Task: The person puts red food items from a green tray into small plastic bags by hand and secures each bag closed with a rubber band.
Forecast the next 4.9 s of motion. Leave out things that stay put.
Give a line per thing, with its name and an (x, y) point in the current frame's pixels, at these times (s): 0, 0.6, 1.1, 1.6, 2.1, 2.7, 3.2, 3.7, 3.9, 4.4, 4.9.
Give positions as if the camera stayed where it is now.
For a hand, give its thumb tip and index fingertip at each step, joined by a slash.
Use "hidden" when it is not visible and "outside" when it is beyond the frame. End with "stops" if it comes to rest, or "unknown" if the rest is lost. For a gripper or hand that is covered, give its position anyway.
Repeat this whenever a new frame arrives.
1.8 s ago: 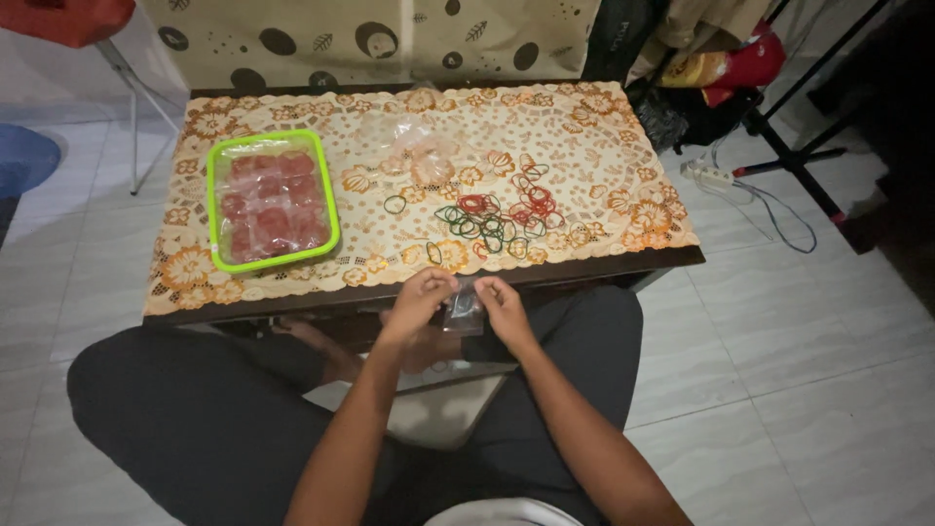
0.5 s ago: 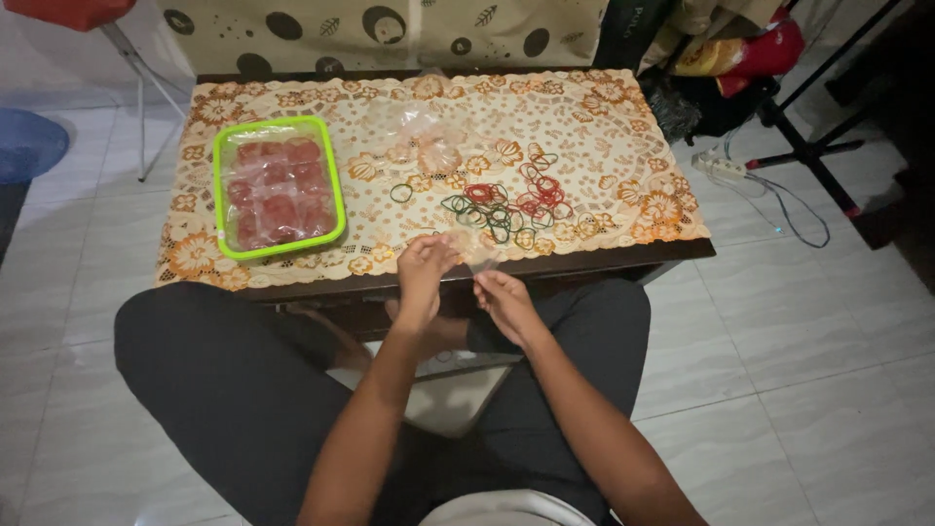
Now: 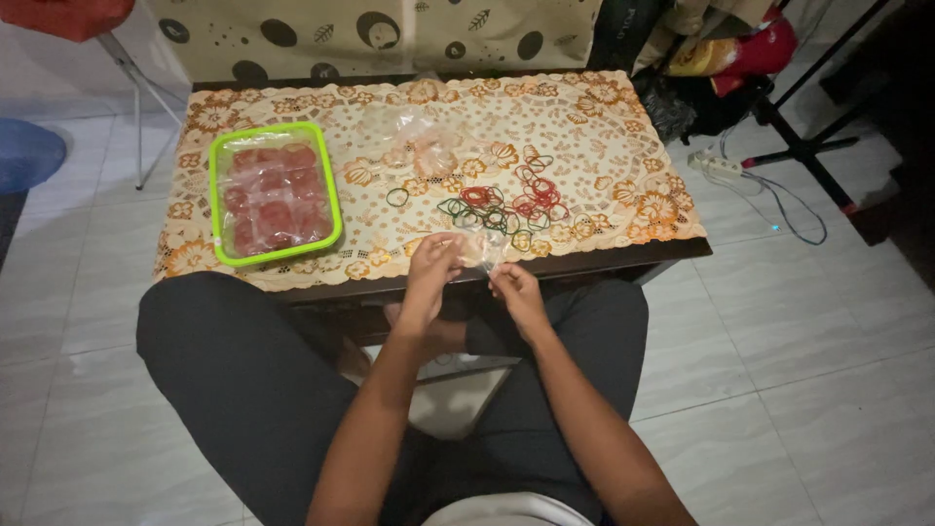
small clear plastic bag: (478, 251) (476, 256) (477, 272) (471, 278) (471, 278) (472, 284) (473, 285) (470, 279) (470, 268) (435, 223) (430, 222)
left hand: (462, 239)/(455, 235) (473, 264)/(445, 225) (488, 300)/(489, 251) (482, 303)/(485, 255) (479, 303)/(488, 261) (481, 307)/(490, 270) (482, 307)/(490, 265) (483, 300)/(486, 264) (481, 286)/(477, 252) (455, 234)/(433, 204) (451, 224)/(426, 200)
right hand: (492, 272)/(492, 273) (498, 266)/(497, 266) (491, 272)/(489, 275) (485, 278)/(485, 283) (485, 277)/(483, 278) (482, 282)/(481, 275) (487, 280)/(489, 272) (485, 275)/(487, 269) (497, 258)/(493, 256) (483, 213)/(488, 208) (473, 193)/(472, 187)

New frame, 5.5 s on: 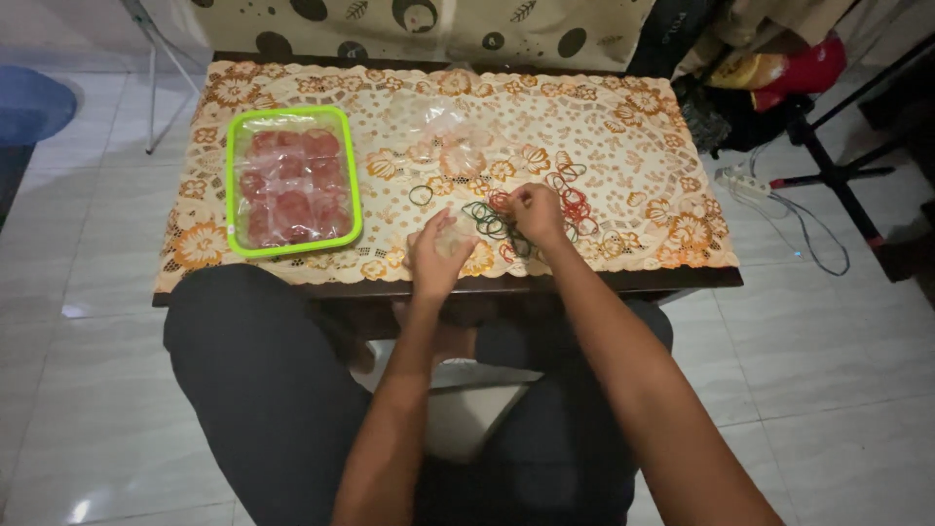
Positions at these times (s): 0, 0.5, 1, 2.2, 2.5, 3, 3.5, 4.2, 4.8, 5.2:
small clear plastic bag: (453, 238) (448, 252) (450, 262) (456, 266) (459, 265) (462, 265) (464, 265) (469, 266) stops
red rubber band: (504, 206) (519, 249) (542, 251) (539, 248) (542, 242) (540, 237) (541, 223) (526, 227) (497, 254) (496, 255)
left hand: (477, 242)/(449, 209) (474, 260)/(447, 224) (478, 274)/(455, 235) (482, 282)/(460, 240) (483, 280)/(460, 239) (483, 282)/(462, 240) (484, 284)/(463, 241) (490, 280)/(469, 238) (499, 278)/(472, 237) (499, 279)/(473, 239)
right hand: (512, 202)/(509, 200) (525, 246)/(524, 244) (541, 241)/(542, 235) (540, 242)/(537, 236) (548, 231)/(546, 230) (542, 231)/(541, 229) (542, 220)/(546, 213) (535, 221)/(534, 214) (499, 249)/(498, 243) (500, 250)/(495, 245)

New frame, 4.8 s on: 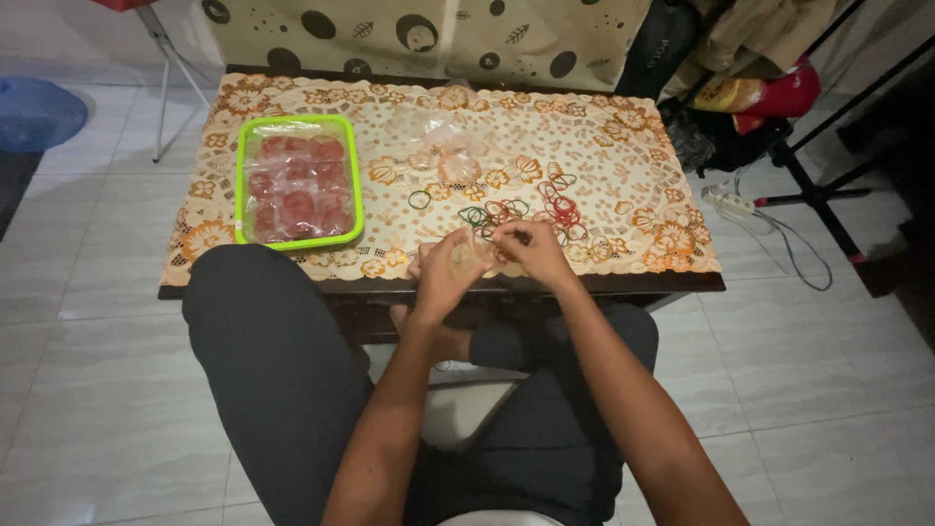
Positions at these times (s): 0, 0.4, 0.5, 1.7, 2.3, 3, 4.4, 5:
small clear plastic bag: (465, 257) (467, 257) (463, 255) (431, 257) (450, 258) (448, 255) (466, 257) (475, 258)
red rubber band: hidden hidden hidden hidden hidden hidden (530, 243) (507, 244)
left hand: (490, 269)/(465, 231) (490, 271)/(466, 232) (486, 266)/(460, 230) (458, 267)/(430, 231) (477, 270)/(451, 229) (476, 265)/(448, 227) (496, 266)/(469, 230) (505, 264)/(485, 229)
right hand: (490, 241)/(489, 235) (491, 243)/(487, 238) (500, 243)/(497, 238) (505, 242)/(497, 241) (486, 242)/(480, 240) (497, 248)/(501, 240) (529, 237)/(528, 233) (507, 236)/(507, 228)

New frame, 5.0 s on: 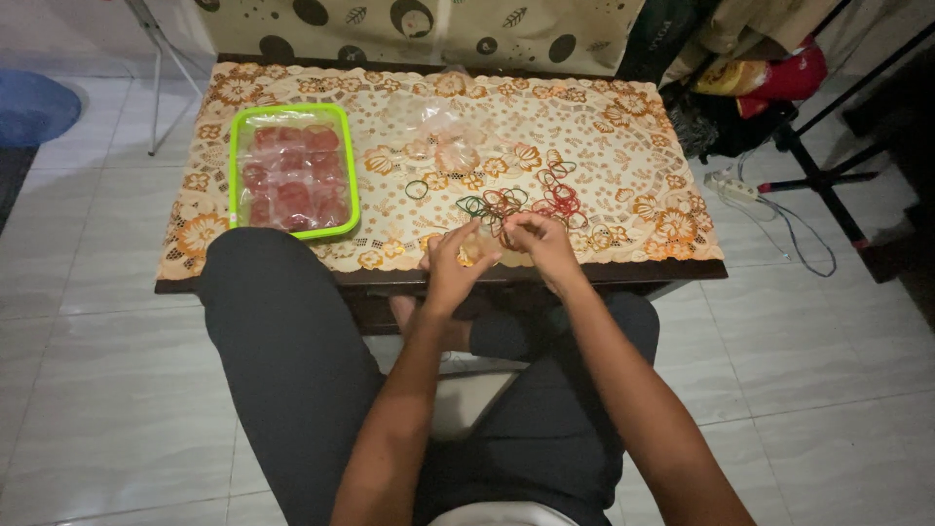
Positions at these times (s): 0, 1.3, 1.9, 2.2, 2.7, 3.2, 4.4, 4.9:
left hand: (502, 256)/(481, 220) (495, 255)/(470, 220) (497, 259)/(473, 223) (500, 260)/(476, 224) (497, 259)/(473, 224) (506, 261)/(486, 227) (498, 259)/(477, 222) (489, 254)/(463, 216)
right hand: (504, 228)/(504, 219) (553, 255)/(549, 250) (547, 246)/(544, 239) (545, 226)/(544, 218) (541, 212)/(541, 212) (541, 222)/(538, 217) (515, 221)/(512, 215) (513, 243)/(512, 245)

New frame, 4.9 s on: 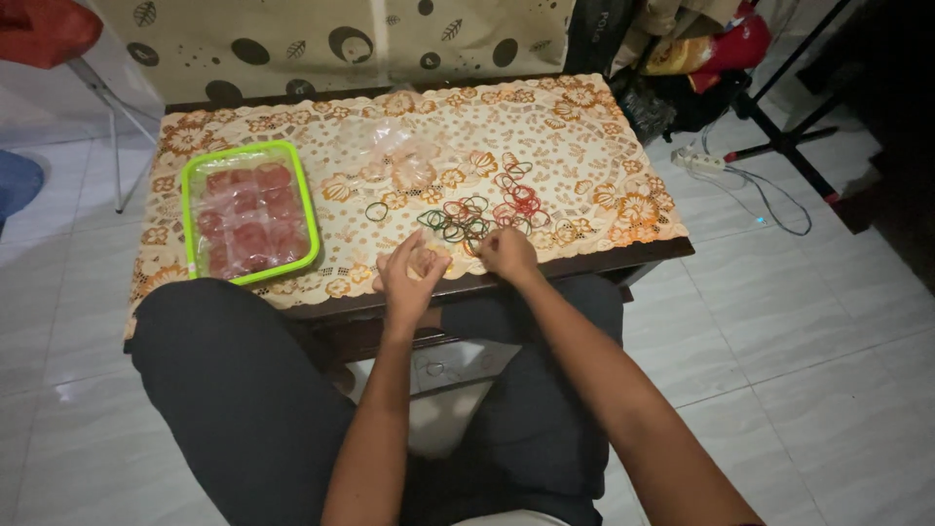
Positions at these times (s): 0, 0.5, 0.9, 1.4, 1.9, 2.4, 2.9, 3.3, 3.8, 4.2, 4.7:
red rubber band: hidden (476, 247) (480, 241) (459, 249) (447, 254) (442, 253) hidden hidden hidden hidden hidden
left hand: (453, 265)/(422, 232) (456, 264)/(426, 232) (458, 273)/(434, 235) (459, 278)/(444, 238) (462, 274)/(443, 238) (461, 269)/(440, 236) (433, 256)/(399, 234) (439, 262)/(405, 237) (440, 265)/(408, 239) (444, 264)/(412, 235) (454, 272)/(436, 238)
right hand: (480, 251)/(479, 253) (478, 246)/(481, 244) (485, 240)/(483, 232) (470, 247)/(465, 246) (452, 253)/(450, 249) (452, 251)/(446, 247) (489, 250)/(488, 245) (491, 247)/(491, 245) (487, 247)/(489, 245) (491, 245)/(488, 243) (483, 244)/(478, 238)

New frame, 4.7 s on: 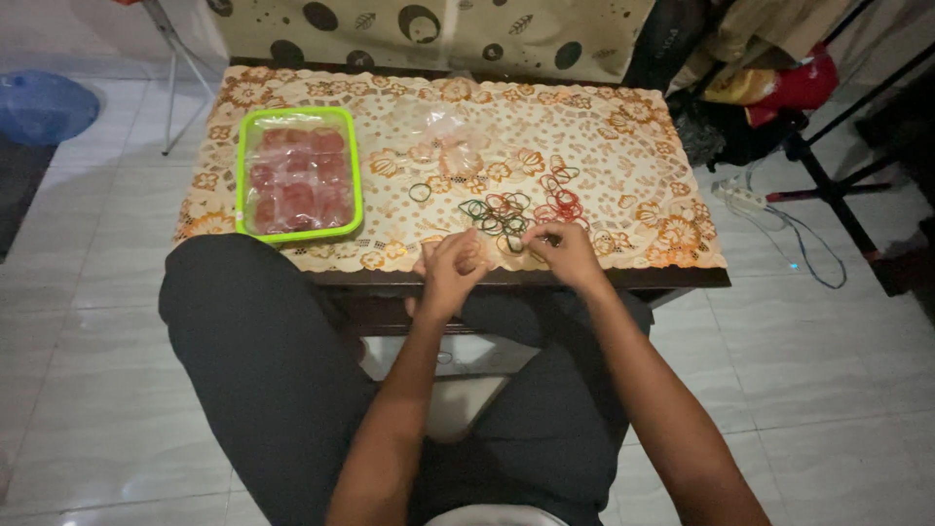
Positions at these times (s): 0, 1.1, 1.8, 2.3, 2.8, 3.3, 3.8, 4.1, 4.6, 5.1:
small clear plastic bag: (467, 257) (471, 260) (465, 256) (447, 243) (449, 239) (448, 245) (445, 254) (445, 259) (456, 271) (466, 276)
red rubber band: (522, 248) (497, 250) hidden hidden hidden hidden hidden hidden hidden hidden
red rubber band: hidden hidden hidden hidden hidden (504, 209) (533, 236) (540, 250) (531, 255) (496, 262)
left hand: (491, 266)/(479, 230) (494, 274)/(481, 235) (485, 267)/(468, 232) (476, 249)/(443, 217) (475, 245)/(445, 211) (475, 248)/(448, 218) (469, 258)/(444, 225) (471, 270)/(450, 233) (481, 283)/(465, 246) (486, 287)/(475, 251)
right hand: (526, 242)/(521, 236) (508, 244)/(508, 244) (511, 234)/(504, 231) (498, 231)/(498, 215) (487, 214)/(488, 209) (508, 201)/(509, 193) (532, 228)/(537, 222) (544, 248)/(549, 241) (534, 256)/(539, 249) (506, 265)/(510, 258)

